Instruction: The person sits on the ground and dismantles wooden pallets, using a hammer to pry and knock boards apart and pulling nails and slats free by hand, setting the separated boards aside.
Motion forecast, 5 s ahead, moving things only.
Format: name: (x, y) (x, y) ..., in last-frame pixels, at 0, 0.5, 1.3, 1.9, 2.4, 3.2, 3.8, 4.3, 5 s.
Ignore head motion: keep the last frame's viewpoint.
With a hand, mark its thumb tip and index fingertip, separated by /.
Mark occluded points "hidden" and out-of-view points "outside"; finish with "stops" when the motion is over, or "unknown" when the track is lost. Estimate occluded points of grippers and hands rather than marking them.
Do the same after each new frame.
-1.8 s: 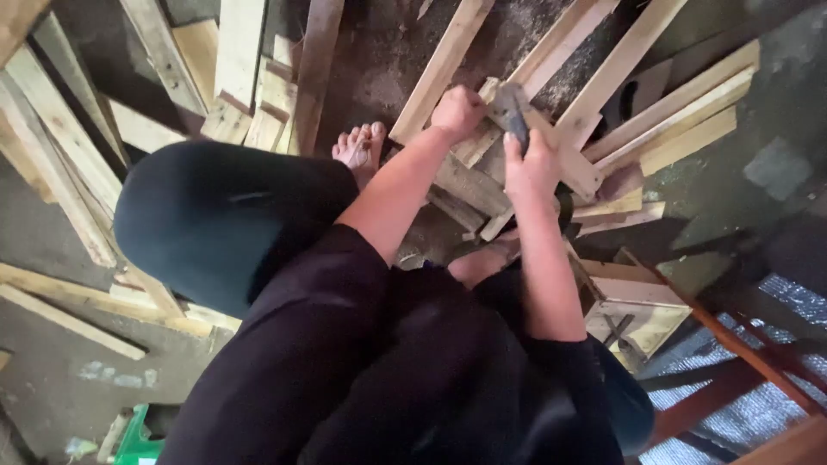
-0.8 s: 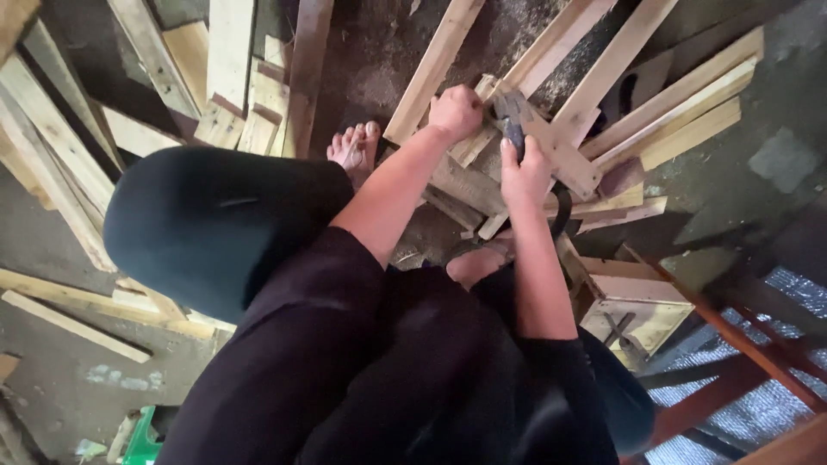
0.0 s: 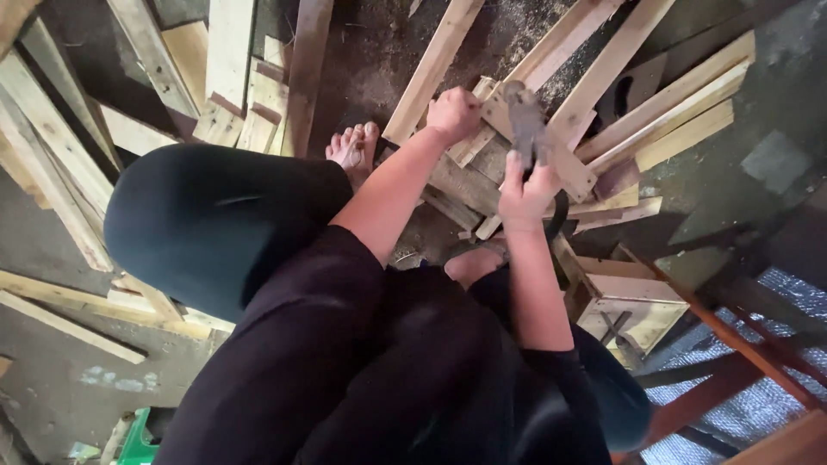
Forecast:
claw hammer with dark handle: (527, 137) (539, 132) (547, 128) (534, 132) (514, 164) (536, 127) (542, 117) (537, 110) (549, 117)
wooden slat frame with crosspiece: (543, 142) (541, 138) (534, 135) (547, 139) (531, 147) (534, 125) (533, 119) stops
left hand: (474, 109)/(478, 111) (476, 109)/(479, 116) (479, 110)/(477, 114) (485, 112)/(479, 116) (507, 76)/(504, 60) (500, 65)/(497, 63) (471, 141)/(458, 125) (487, 146)/(465, 112) (484, 139)/(470, 99)
right hand: (507, 151)/(529, 140) (518, 146)/(535, 139) (534, 143)/(536, 137) (519, 138)/(535, 144) (498, 179)/(511, 180) (513, 137)/(542, 124) (519, 132)/(548, 127) (511, 132)/(543, 112) (520, 136)/(552, 124)

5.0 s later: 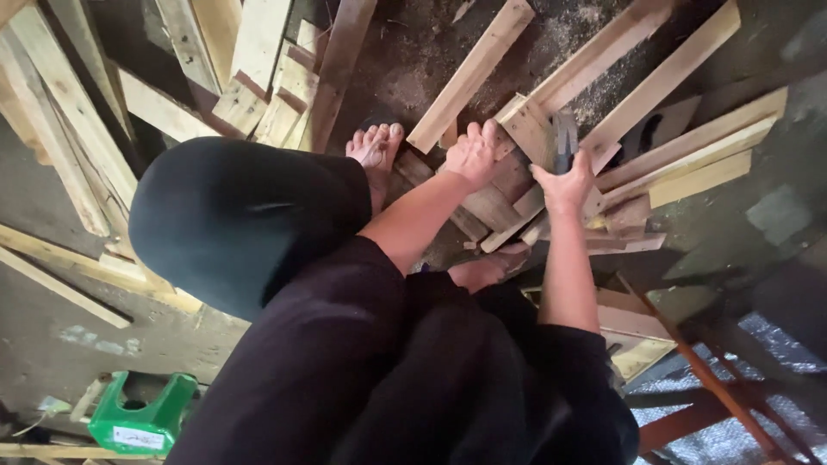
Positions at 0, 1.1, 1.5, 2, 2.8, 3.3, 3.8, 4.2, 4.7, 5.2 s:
claw hammer with dark handle: (565, 152) (555, 148) (554, 154) (540, 157) (549, 164) (532, 160) (534, 159) (546, 158) (546, 137) (559, 125)
wooden slat frame with crosspiece: (549, 149) (560, 155) (564, 160) (560, 160) (566, 163) (561, 166) (560, 167) (560, 165) (559, 154) (558, 155)
left hand: (498, 166)/(489, 124) (492, 172)/(501, 113) (494, 165)/(503, 105) (492, 172)/(498, 112) (490, 163)/(492, 133) (489, 173)/(496, 115) (487, 156)/(497, 116) (484, 168)/(497, 116) (488, 152)/(499, 125) (495, 153)/(506, 120)
right hand: (534, 167)/(567, 160) (537, 149)/(550, 160) (536, 160)/(543, 170) (521, 163)/(534, 174) (523, 169)/(543, 169) (510, 168)/(522, 177) (518, 166)/(529, 183) (525, 159)/(538, 174) (533, 154)/(547, 163) (541, 145)/(557, 156)

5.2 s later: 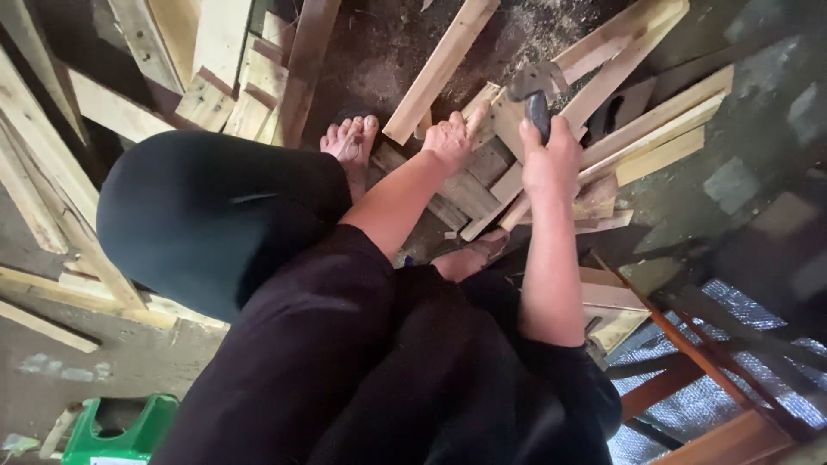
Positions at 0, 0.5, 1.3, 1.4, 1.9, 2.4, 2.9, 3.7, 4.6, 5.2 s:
claw hammer with dark handle: (538, 106) (541, 130) (538, 162) (540, 167) (540, 178) (541, 192) (543, 198) (536, 144) (526, 149) (529, 149)
wooden slat frame with crosspiece: (535, 139) (542, 147) (539, 155) (540, 154) (536, 154) (527, 161) (520, 148) (525, 144) (527, 159) (522, 157)
left hand: (474, 140)/(484, 106) (471, 161)/(479, 115) (494, 123)/(475, 127) (505, 121)/(479, 126) (495, 125)/(481, 129) (483, 125)/(469, 128) (468, 104)/(456, 106) (473, 101)/(471, 101) (484, 129)/(483, 124) (459, 152)/(461, 111)
right hand: (521, 126)/(536, 137) (528, 141)/(530, 163) (530, 167)/(530, 188) (532, 174)/(534, 193) (532, 186)/(533, 205) (530, 203)/(532, 217) (532, 205)/(533, 223) (521, 159)/(543, 149) (512, 165)/(539, 161) (518, 161)/(539, 159)

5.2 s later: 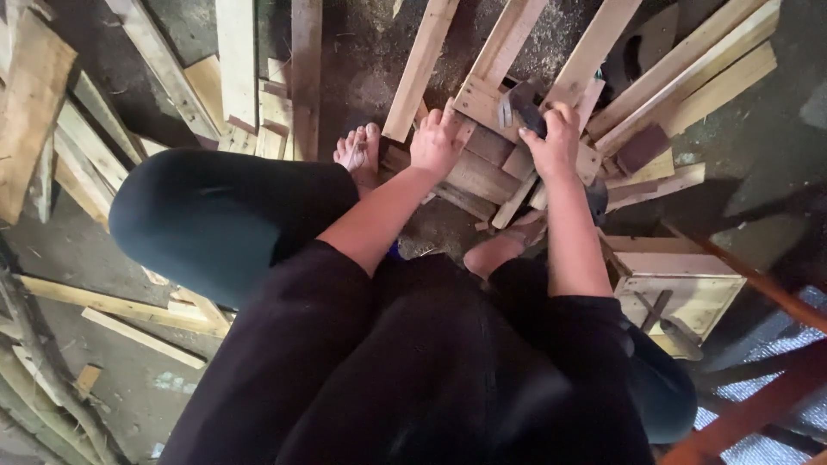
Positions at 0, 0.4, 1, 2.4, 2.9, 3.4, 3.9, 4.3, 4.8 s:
claw hammer with dark handle: (530, 116) (534, 109) (532, 112) (585, 231) (580, 308) (559, 290) (555, 244) (536, 216) (508, 109)
wooden slat frame with crosspiece: (525, 127) (545, 104) (536, 123) (600, 239) (585, 303) (555, 254) (557, 211) (544, 176) (556, 155)
left hand: (461, 140)/(451, 101) (461, 131)/(453, 128) (479, 165)/(454, 112) (365, 330)/(404, 296) (261, 362)/(312, 320) (351, 279)/(348, 269) (463, 195)/(452, 186) (460, 139)/(452, 137) (467, 164)/(461, 134)
right hand: (522, 132)/(543, 124) (527, 121)/(545, 118) (524, 128)/(547, 115) (563, 216)/(582, 212) (597, 287)/(601, 291) (569, 275)/(578, 261) (545, 238)/(552, 242) (523, 227)/(532, 225) (497, 136)/(516, 113)

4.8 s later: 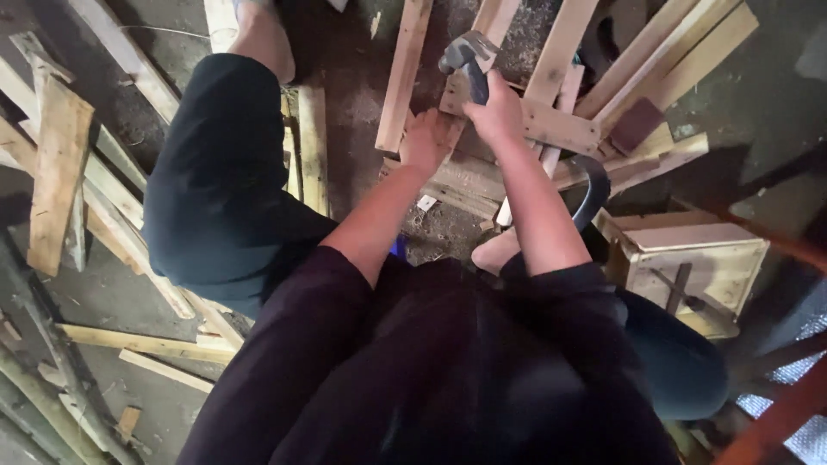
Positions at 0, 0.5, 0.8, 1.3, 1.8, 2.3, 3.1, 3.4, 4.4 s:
claw hammer with dark handle: (476, 80) (470, 69) (468, 70) (470, 69) (471, 72) (474, 76) (471, 64) (467, 68) (493, 126)
wooden slat frame with crosspiece: (521, 116) (511, 98) (510, 96) (509, 96) (511, 101) (501, 108) (505, 107) (524, 109) (525, 109)
left hand: (448, 143)/(438, 114) (445, 141)/(436, 104) (442, 140)/(436, 104) (443, 116)/(441, 106) (446, 114)/(445, 115) (447, 96)/(446, 98) (443, 103)/(446, 103) (440, 108)/(443, 106) (451, 110)/(450, 112)
right hand: (469, 109)/(484, 83) (465, 98)/(477, 62) (466, 96)/(479, 66) (466, 97)/(482, 68) (468, 100)/(485, 69) (473, 96)/(484, 73) (467, 94)/(486, 69) (468, 93)/(485, 73) (478, 140)/(495, 136)

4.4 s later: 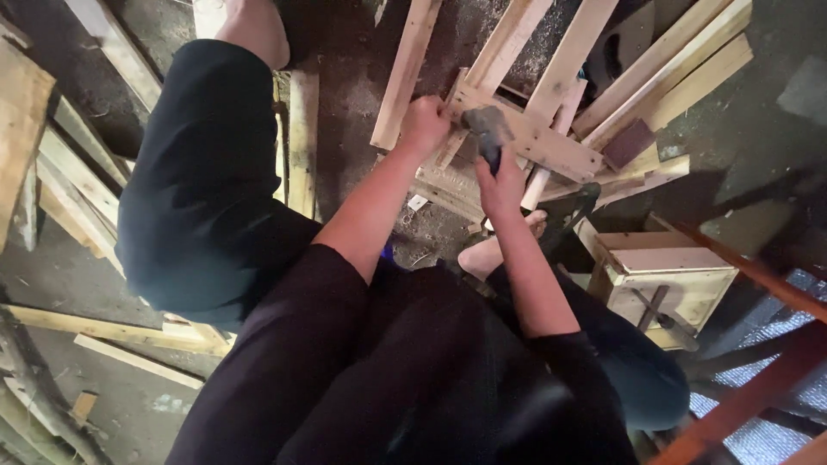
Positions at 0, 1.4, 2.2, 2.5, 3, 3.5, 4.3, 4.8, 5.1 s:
claw hammer with dark handle: (490, 142) (480, 135) (478, 140) (471, 139) (480, 134) (490, 131) (484, 131) (480, 128) (476, 133)
left hand: (444, 114)/(443, 116) (448, 116)/(444, 125) (451, 112)/(446, 125) (447, 114)/(446, 125) (444, 110)/(449, 116) (438, 136)/(432, 147) (461, 154)/(435, 140) (463, 161)/(442, 142) (462, 165)/(440, 150)
right hand: (473, 155)/(490, 153) (465, 149)/(481, 152) (468, 157)/(483, 153) (463, 157)/(477, 156) (459, 149)/(483, 137) (476, 146)/(495, 146) (468, 146)/(484, 146) stops

